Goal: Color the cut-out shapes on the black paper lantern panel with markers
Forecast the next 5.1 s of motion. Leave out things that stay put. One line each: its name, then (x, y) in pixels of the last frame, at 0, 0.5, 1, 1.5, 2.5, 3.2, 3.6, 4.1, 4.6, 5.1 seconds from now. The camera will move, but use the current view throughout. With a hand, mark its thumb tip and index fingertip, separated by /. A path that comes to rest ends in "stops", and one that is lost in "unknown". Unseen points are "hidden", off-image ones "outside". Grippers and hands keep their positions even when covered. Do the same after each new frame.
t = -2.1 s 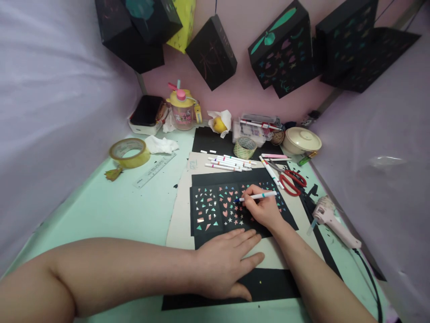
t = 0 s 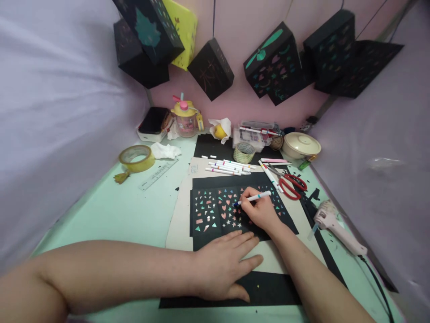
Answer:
left hand: (255, 304)/(263, 257) (275, 303)/(269, 248) (279, 296)/(269, 241) (277, 288)/(268, 238) (273, 283)/(267, 238) (273, 285)/(268, 241) stops

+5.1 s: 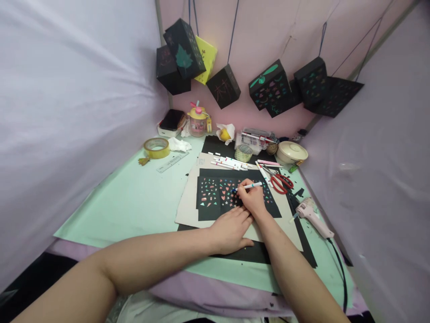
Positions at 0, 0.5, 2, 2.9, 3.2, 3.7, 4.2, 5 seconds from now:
right hand: (241, 187)/(240, 192) (242, 186)/(241, 192) (241, 186)/(240, 191) (239, 184)/(237, 183) (240, 184)/(240, 187) (239, 189)/(236, 192) (238, 193)/(234, 195) (236, 193)/(234, 197)

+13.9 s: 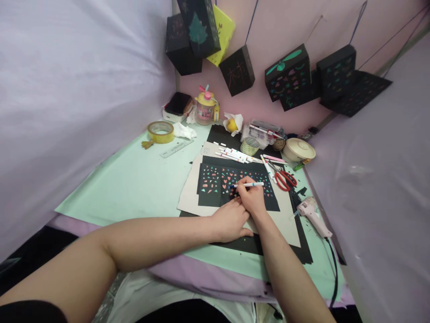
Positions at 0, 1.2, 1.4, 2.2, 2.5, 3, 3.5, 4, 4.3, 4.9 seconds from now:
white marker with blue tip: (249, 185) (249, 183) (250, 183) (265, 181) (262, 183) (259, 193) (255, 193) stops
left hand: (255, 235)/(253, 210) (253, 235)/(253, 210) (253, 236)/(255, 210) (254, 235)/(258, 209) (256, 240)/(259, 212) (255, 243)/(259, 217) stops
right hand: (241, 185)/(239, 189) (241, 185)/(238, 189) (242, 185)/(239, 189) (255, 180)/(251, 179) (254, 181)/(250, 181) (250, 190)/(248, 191) (247, 192)/(246, 195) stops

